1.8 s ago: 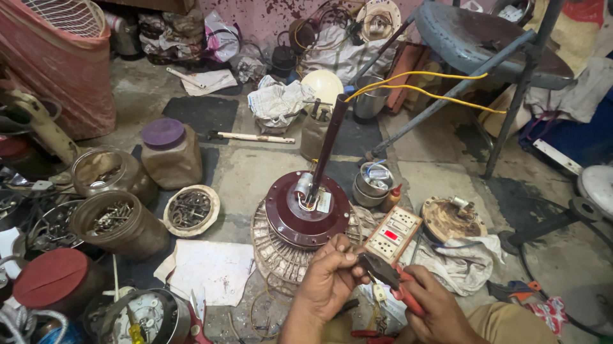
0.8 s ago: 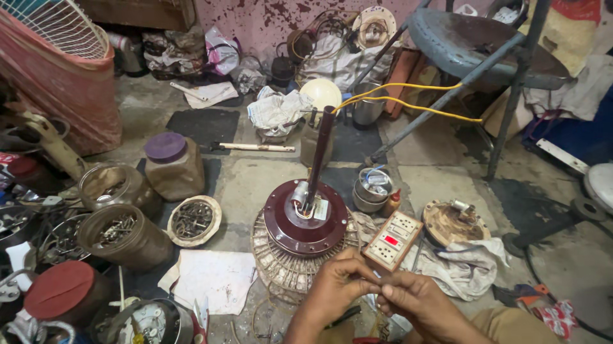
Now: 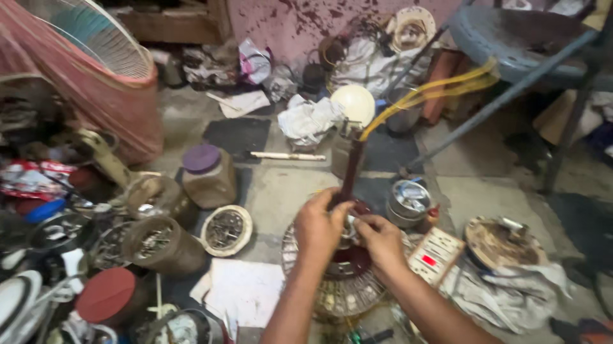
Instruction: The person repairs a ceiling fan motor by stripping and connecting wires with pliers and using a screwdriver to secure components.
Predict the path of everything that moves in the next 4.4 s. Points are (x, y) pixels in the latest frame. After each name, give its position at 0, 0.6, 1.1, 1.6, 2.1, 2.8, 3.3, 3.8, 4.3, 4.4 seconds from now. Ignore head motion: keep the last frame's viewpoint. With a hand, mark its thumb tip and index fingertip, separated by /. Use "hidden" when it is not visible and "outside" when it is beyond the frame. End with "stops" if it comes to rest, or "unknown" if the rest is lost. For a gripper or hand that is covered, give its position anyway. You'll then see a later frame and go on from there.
maroon ceiling fan motor with downrod and yellow wires: (346, 239) (339, 229) (340, 225) (341, 224) (339, 225) (339, 229) (337, 227) (333, 225) stops
left hand: (348, 199)/(336, 187) (336, 204)/(335, 185) (336, 204)/(335, 185) (337, 203)/(335, 184) (337, 204)/(334, 187) (336, 207)/(336, 188) (334, 206)/(334, 188) (334, 206)/(333, 185) (342, 214)/(331, 180) (343, 212)/(328, 179)
right hand: (355, 218)/(353, 217) (349, 209)/(347, 209) (348, 208)/(347, 209) (348, 205)/(346, 205) (348, 202)/(347, 200) (348, 205)/(344, 203) (347, 209)/(351, 209) (348, 209)/(351, 204) (349, 210)/(345, 208) (352, 213)/(347, 209)

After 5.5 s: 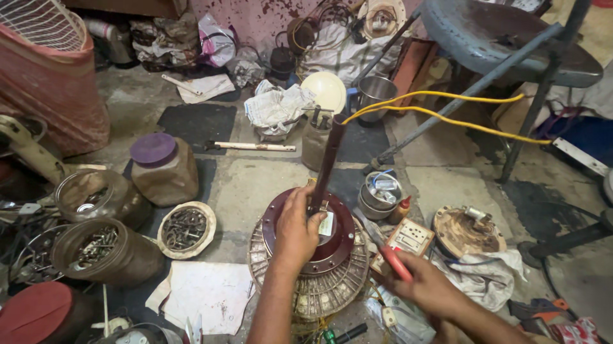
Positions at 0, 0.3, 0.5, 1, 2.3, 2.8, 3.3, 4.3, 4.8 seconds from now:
maroon ceiling fan motor with downrod and yellow wires: (311, 228) (309, 227) (309, 228) (310, 228) (307, 228) (324, 228) (318, 224) (302, 223) (308, 224)
red-handled pliers: (391, 256) (365, 235) (365, 233) (360, 224) (383, 270) outside outside (389, 343) (389, 343)
left hand: (322, 214)/(310, 186) (320, 213)/(309, 186) (321, 214)/(311, 186) (317, 214)/(308, 185) (317, 213)/(305, 183) (312, 211)/(302, 195) (311, 211)/(311, 210) (292, 230)/(288, 198) (306, 224)/(303, 211)
right hand: (396, 290)/(384, 273) (371, 264)/(360, 238) (372, 262)/(361, 235) (376, 247)/(372, 230) (382, 293)/(371, 278) (395, 325)/(395, 305) outside/(402, 335) (323, 234)/(331, 229) (339, 216)/(340, 213)

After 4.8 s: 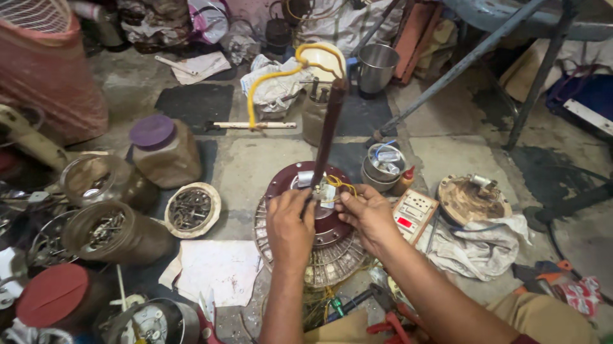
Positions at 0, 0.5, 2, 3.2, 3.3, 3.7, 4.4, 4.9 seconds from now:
maroon ceiling fan motor with downrod and yellow wires: (314, 203) (320, 197) (330, 200) (330, 200) (330, 200) (330, 200) (332, 216) (338, 225)
yellow screwdriver: hidden hidden hidden outside outside (519, 343) (429, 296) (433, 218)
left hand: (312, 203)/(308, 189) (317, 202)/(316, 189) (359, 328)/(351, 323) (319, 277)/(315, 269) (322, 273)/(317, 263) (336, 157)/(317, 135) (319, 117)/(311, 122) (320, 117)/(324, 135)
right hand: (346, 193)/(346, 190) (409, 213)/(411, 194) unknown

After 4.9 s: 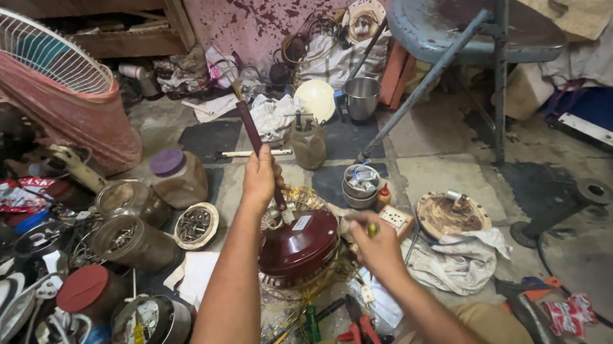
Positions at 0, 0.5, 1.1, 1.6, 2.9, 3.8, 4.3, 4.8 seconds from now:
maroon ceiling fan motor with downrod and yellow wires: (298, 240) (298, 243) (299, 241) (302, 248) (298, 250) (291, 253) stops
yellow screwdriver: (372, 229) (330, 199) (313, 209) (313, 229) (300, 228) (297, 230) stops
left hand: (265, 147)/(273, 161) (267, 148)/(274, 162) (268, 149)/(276, 162) (270, 149)/(272, 154) (272, 153)/(272, 157) (277, 154)/(277, 156) stops
right hand: (353, 227)/(347, 222) (315, 207)/(318, 201) (307, 212)/(305, 205) (321, 238)/(321, 223) (306, 236)/(306, 229) (298, 232)/(302, 230) (301, 237)/(306, 232) (296, 238)/(304, 226)

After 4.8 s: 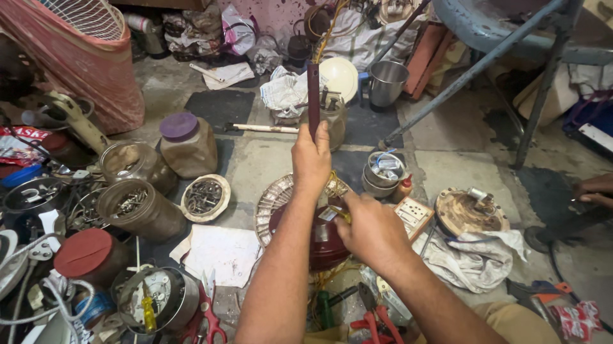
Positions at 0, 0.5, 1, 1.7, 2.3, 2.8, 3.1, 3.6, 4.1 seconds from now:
maroon ceiling fan motor with downrod and yellow wires: (317, 229) (327, 228) (330, 234) (333, 228) stops
yellow screwdriver: (341, 214) (365, 190) (371, 191) (379, 191) (370, 200) (359, 194) (358, 194) (353, 193) (352, 186)
left hand: (325, 123)/(320, 129) (320, 122)/(327, 132) (321, 121)/(318, 123) (318, 114)/(326, 130) (314, 113)/(319, 132) (315, 114)/(320, 133) (315, 113)/(320, 133) (317, 113)/(322, 131) (326, 122)/(327, 133)
right hand: (340, 217)/(347, 206) (357, 201)/(361, 190) (361, 263)/(343, 213) (361, 200)/(361, 190) (346, 196)/(352, 199) (342, 198)/(342, 196) (341, 200)/(340, 197) (338, 204)/(335, 199) (336, 197)/(338, 198)

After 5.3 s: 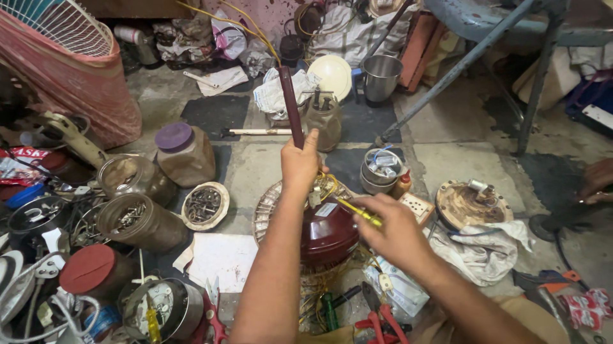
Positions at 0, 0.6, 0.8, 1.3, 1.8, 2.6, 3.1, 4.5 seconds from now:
yellow screwdriver: (362, 213) (337, 213) (338, 210) hidden hidden hidden hidden (354, 184)
right hand: (357, 218)/(355, 201) (345, 222)/(341, 209) (343, 217)/(342, 210) (331, 216)/(338, 207) (331, 215)/(332, 203) (335, 216)/(336, 214) (349, 193)/(353, 190) (336, 194)/(338, 190)

